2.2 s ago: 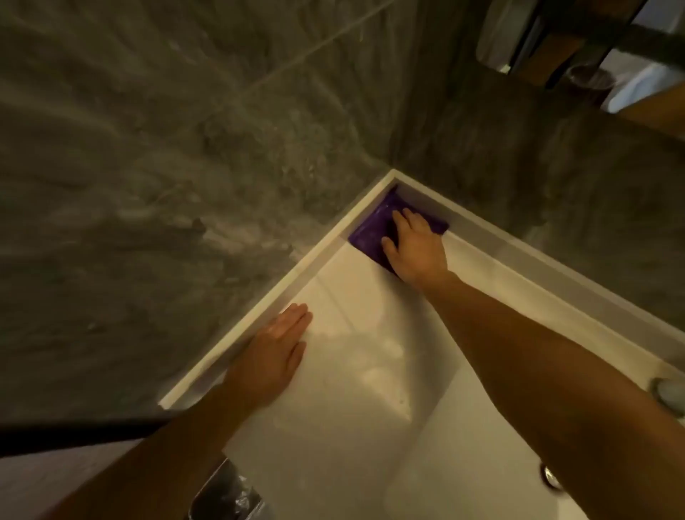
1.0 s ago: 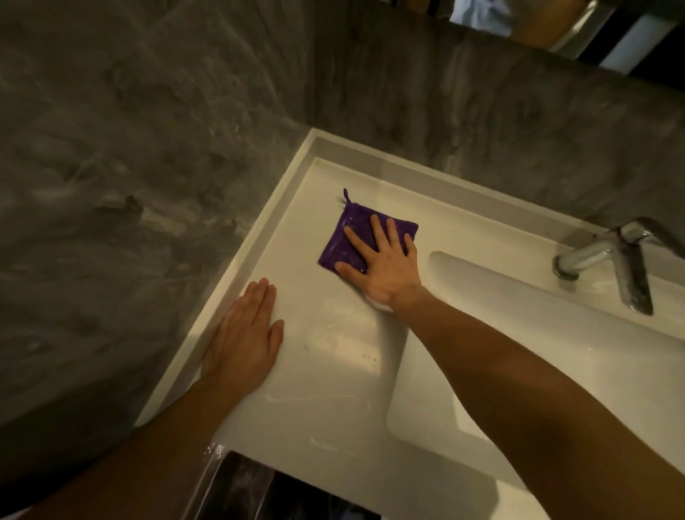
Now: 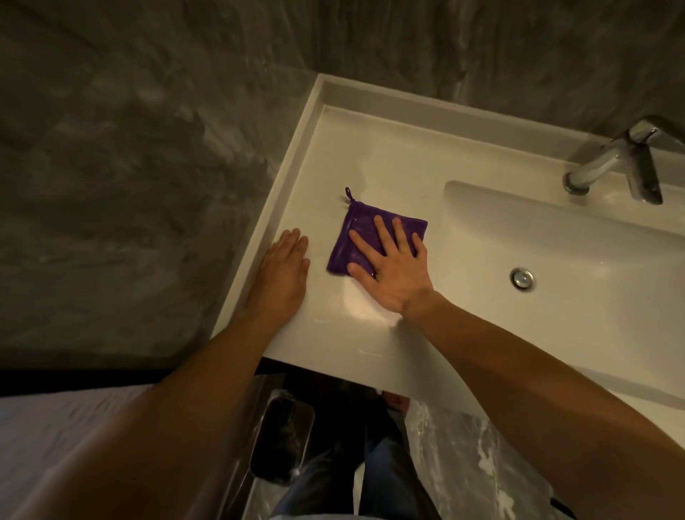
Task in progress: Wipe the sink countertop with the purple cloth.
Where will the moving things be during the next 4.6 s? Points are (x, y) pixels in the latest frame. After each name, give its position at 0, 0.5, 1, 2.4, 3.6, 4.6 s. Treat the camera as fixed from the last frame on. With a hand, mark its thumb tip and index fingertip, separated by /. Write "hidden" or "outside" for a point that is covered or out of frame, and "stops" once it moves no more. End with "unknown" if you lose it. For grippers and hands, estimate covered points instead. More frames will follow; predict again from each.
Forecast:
purple cloth: (375, 242) (363, 276) (364, 313) (537, 379) (616, 399) outside
left hand: (303, 258)/(301, 235) (297, 311)/(285, 276) (299, 314)/(286, 278) (360, 322)/(350, 292) (476, 368)/(444, 361) outside
right hand: (352, 262)/(357, 229) (338, 302)/(335, 266) (346, 343)/(336, 310) (529, 407)/(528, 373) (584, 406)/(611, 380) outside

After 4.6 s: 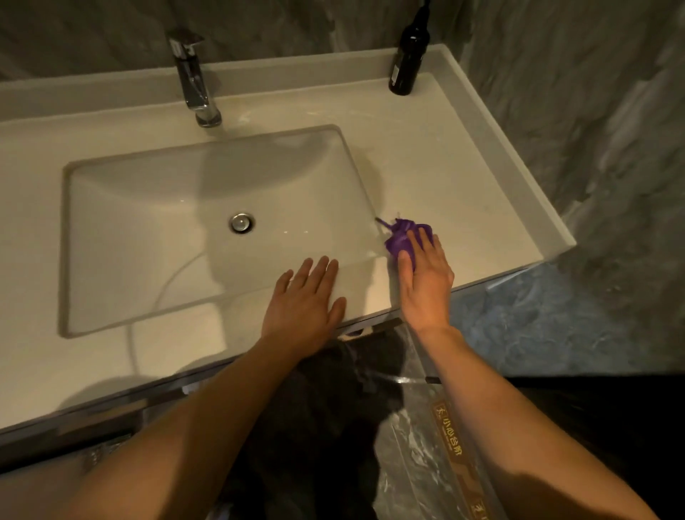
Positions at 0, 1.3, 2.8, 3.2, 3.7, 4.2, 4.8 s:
purple cloth: (408, 241) (446, 229) (386, 113) (379, 89) (345, 97) (293, 103) (250, 114)
left hand: (343, 297)/(332, 261) (348, 288)/(333, 262) (403, 238)/(374, 225) (334, 213)/(313, 218) (199, 265)/(187, 274) (199, 265)/(184, 265) (182, 259)/(167, 256)
right hand: (407, 252)/(411, 234) (423, 239)/(445, 215) (374, 127)/(373, 106) (389, 75)/(377, 86) (328, 107)/(330, 90) (277, 114)/(273, 99) (232, 125)/(227, 116)

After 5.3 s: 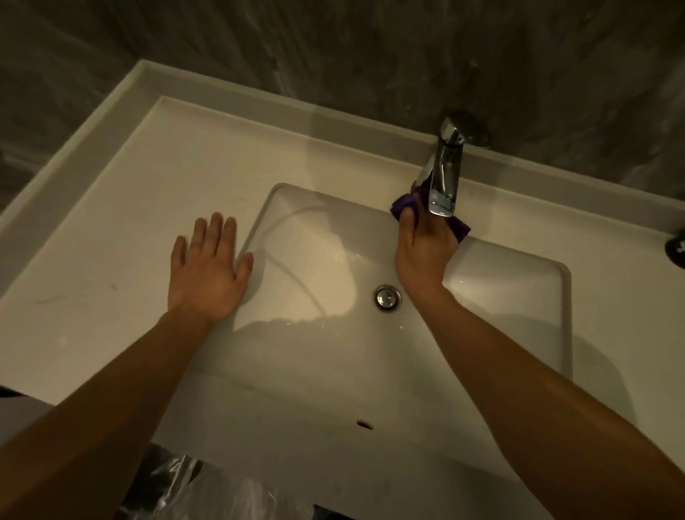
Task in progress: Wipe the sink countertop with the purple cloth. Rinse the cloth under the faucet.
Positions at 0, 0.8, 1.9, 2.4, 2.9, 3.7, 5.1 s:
purple cloth: (424, 217) (337, 168) (220, 255) (308, 292) (412, 308) (409, 283) (395, 292)
left hand: (246, 253)/(227, 221) (236, 245)/(226, 214) (164, 240)/(165, 215) (286, 264)/(334, 296) (399, 289)/(411, 283) (399, 265)/(413, 262) (375, 247)/(376, 257)
right hand: (414, 209)/(410, 209) (307, 168)/(314, 154) (202, 265)/(204, 260) (312, 291)/(306, 269) (466, 263)/(448, 252) (505, 111)/(472, 143) (417, 266)/(401, 272)

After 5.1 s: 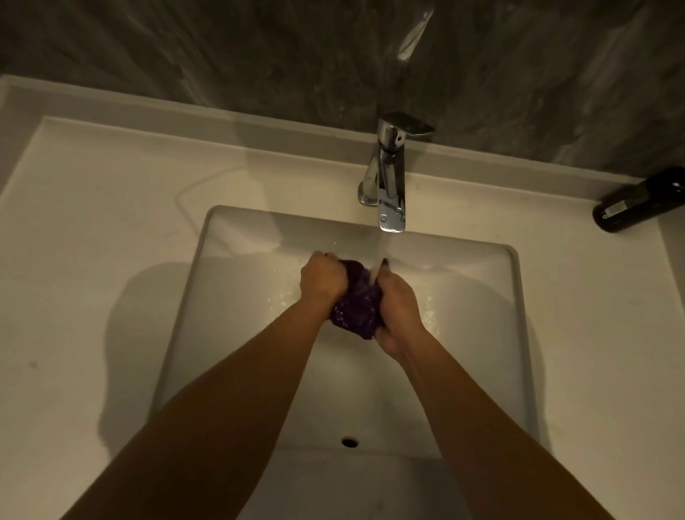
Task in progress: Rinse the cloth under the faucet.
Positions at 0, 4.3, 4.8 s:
purple cloth: (358, 300) (374, 329) (376, 330)
left hand: (330, 257)/(333, 266) (400, 238)/(387, 268) (389, 259)/(382, 264)

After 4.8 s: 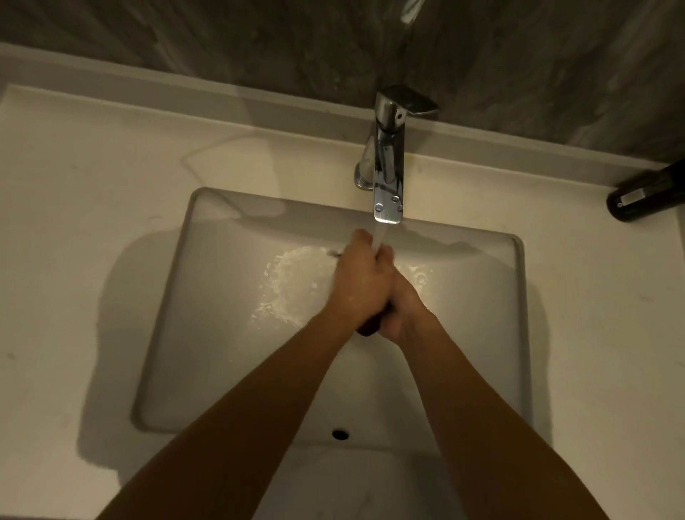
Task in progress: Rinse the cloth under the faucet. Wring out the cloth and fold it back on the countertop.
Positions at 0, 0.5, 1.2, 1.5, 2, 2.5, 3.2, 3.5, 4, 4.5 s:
purple cloth: (370, 322) (368, 309) (369, 272) (364, 272) (368, 290) (360, 295) (376, 296) (385, 294) (391, 307) (416, 326)
left hand: (386, 248)/(379, 253) (373, 226)/(364, 258) (365, 254)/(373, 254) (361, 251)/(362, 256) (348, 253)/(358, 262) (335, 286)/(347, 273) (397, 318)/(406, 309) (392, 332)/(394, 322) (379, 322)/(382, 331) (451, 330)/(450, 350)
right hand: (375, 258)/(359, 258) (358, 250)/(346, 262) (438, 196)/(453, 107) (431, 202)/(430, 130) (405, 262)/(389, 265) (386, 282)/(388, 272) (373, 239)/(370, 244) (380, 226)/(380, 258) (391, 271)/(392, 279) (419, 254)/(376, 235)

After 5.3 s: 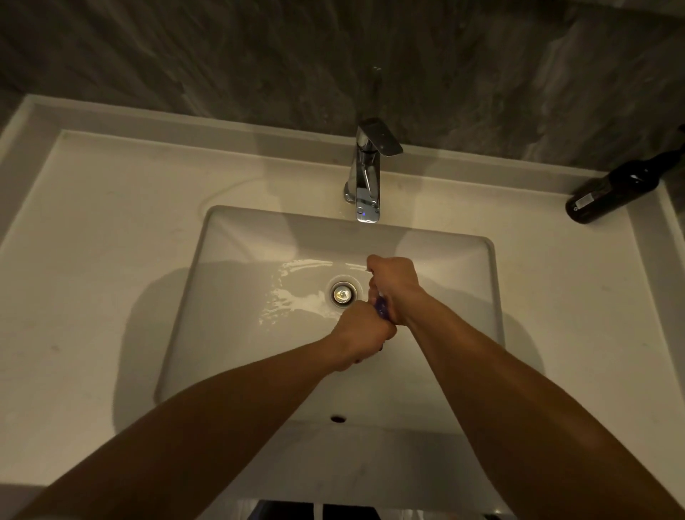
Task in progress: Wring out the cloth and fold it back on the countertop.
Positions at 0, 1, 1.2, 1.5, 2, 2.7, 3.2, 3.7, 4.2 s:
purple cloth: (381, 308) (338, 301) (326, 303) (291, 304) (157, 279) (98, 200) (107, 178) (100, 165) (99, 162)
left hand: (383, 334)/(379, 331) (336, 314)/(338, 299) (323, 304)/(326, 281) (263, 314)/(261, 295) (121, 263)/(161, 250) (60, 157)/(60, 163) (89, 169)/(81, 145) (93, 170)/(76, 139) (93, 166)/(70, 135)
right hand: (369, 271)/(378, 276) (369, 280)/(354, 282) (350, 271)/(339, 271) (319, 258)/(313, 267) (131, 222)/(121, 238) (130, 157)/(131, 170) (122, 190)/(136, 161) (101, 178)/(128, 144) (94, 175)/(122, 143)

